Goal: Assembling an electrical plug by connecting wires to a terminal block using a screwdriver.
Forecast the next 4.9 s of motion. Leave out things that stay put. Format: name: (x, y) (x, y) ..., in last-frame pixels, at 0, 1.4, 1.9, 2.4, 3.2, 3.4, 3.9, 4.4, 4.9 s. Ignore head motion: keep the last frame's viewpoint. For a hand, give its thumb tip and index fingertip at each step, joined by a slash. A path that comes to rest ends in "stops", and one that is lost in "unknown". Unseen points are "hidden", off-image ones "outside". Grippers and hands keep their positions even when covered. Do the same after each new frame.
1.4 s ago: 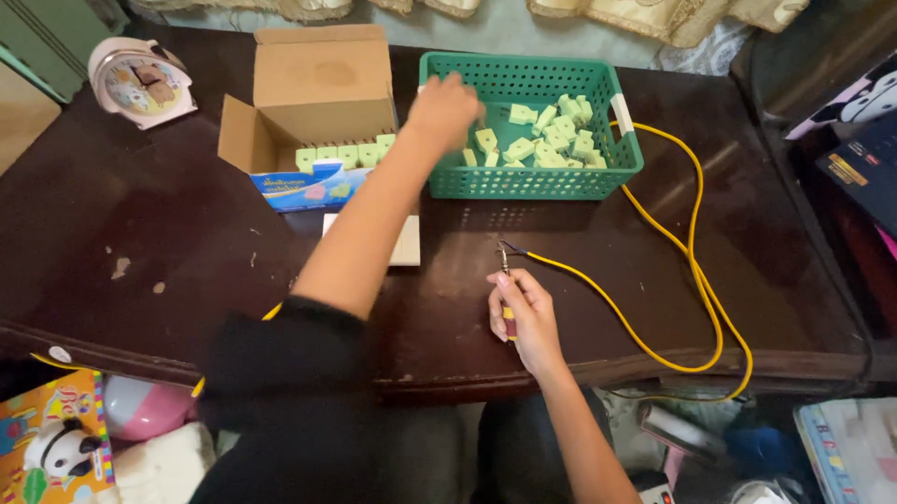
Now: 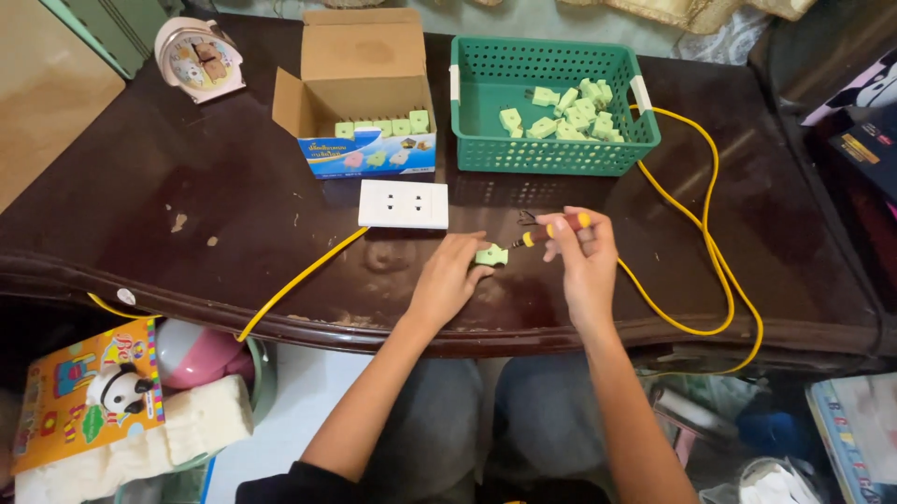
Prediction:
red and yellow screwdriver: (544, 234) (488, 241) (491, 237) (486, 239) (498, 230) stops
right hand: (559, 219)/(567, 207) (494, 229)/(476, 198) (498, 221)/(491, 212) (491, 221)/(470, 212) (504, 221)/(492, 200) (515, 214)/(502, 183) (501, 206)/(493, 199) (491, 220)/(506, 208) (493, 220)/(504, 199)

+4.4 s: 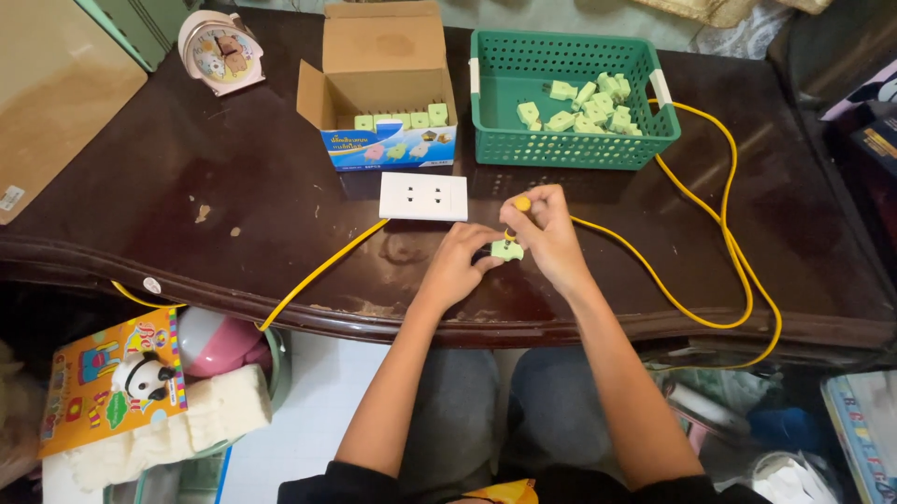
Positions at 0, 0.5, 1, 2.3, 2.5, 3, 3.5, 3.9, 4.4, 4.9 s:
red and yellow screwdriver: (514, 223) (515, 221) (518, 215) (520, 216) (522, 222) (522, 218) (530, 216) (528, 218) (546, 210) (543, 219)
left hand: (502, 259)/(506, 238) (503, 261)/(506, 237) (502, 262)/(504, 235) (502, 262)/(503, 236) (500, 262)/(502, 236) (500, 261)/(501, 235) (500, 267)/(498, 223) (500, 266)/(497, 221) (502, 273)/(492, 217) (498, 281)/(500, 237)
right hand: (511, 209)/(526, 197) (514, 209)/(524, 189) (540, 196)/(520, 183) (540, 196)/(525, 185) (524, 206)/(531, 199) (528, 204)/(525, 198) (541, 198)/(535, 192) (539, 199)/(533, 194) (573, 187)/(562, 181) (567, 200)/(559, 198)

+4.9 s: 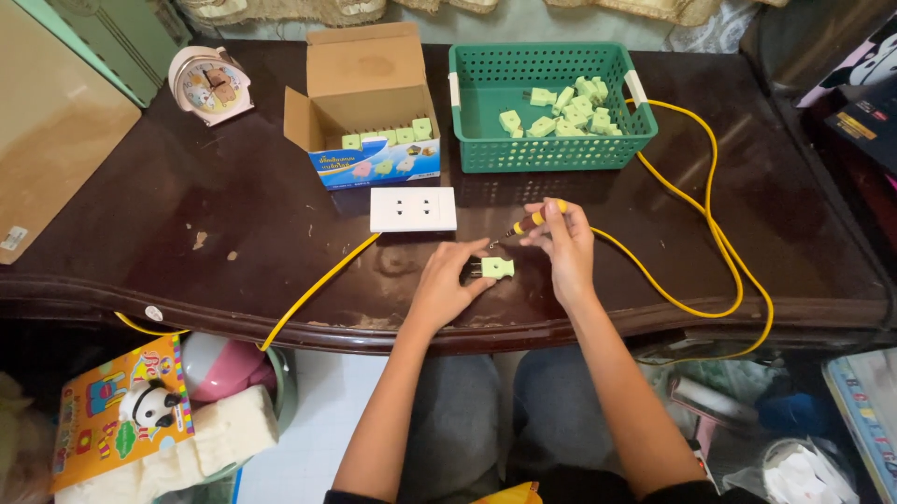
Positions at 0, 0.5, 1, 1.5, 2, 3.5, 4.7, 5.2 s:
red and yellow screwdriver: (530, 223) (536, 223) (536, 222) (537, 221) (549, 223) (514, 240) stops
small metal plug pin: hidden hidden hidden hidden (471, 249) (479, 223) stops
left hand: (492, 286)/(490, 243) (491, 265)/(488, 254) (492, 268)/(493, 253) (512, 253)/(496, 235) (474, 247)/(468, 249) (481, 231)/(478, 219) stops
right hand: (551, 202)/(544, 201) (563, 210)/(554, 206) (562, 211)/(553, 205) (564, 211)/(556, 207) (540, 233)/(556, 211) (500, 243)/(510, 231) (498, 244)/(512, 236) (504, 239)/(513, 234)

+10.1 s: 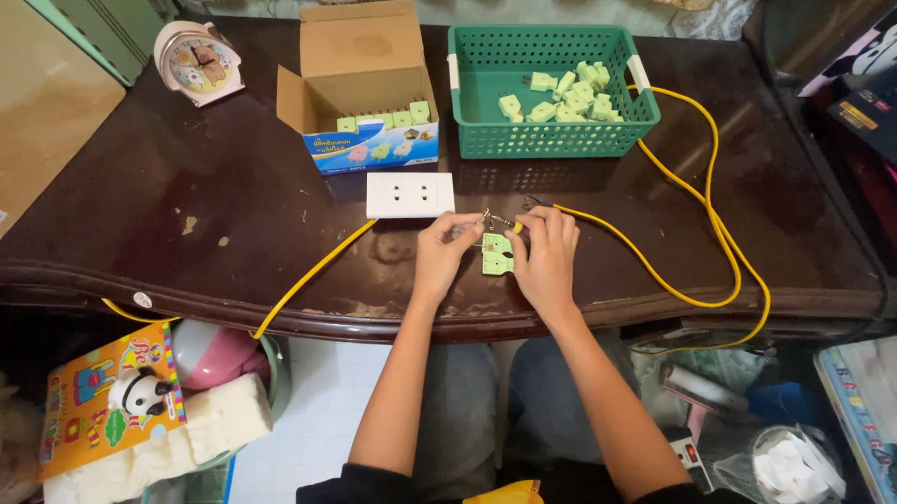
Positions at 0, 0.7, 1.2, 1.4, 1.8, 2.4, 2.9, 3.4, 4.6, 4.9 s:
small metal plug pin: (482, 246) (482, 246) (482, 246) (482, 246) (482, 246) (482, 246) (482, 246) (482, 246) (487, 215) (486, 212)

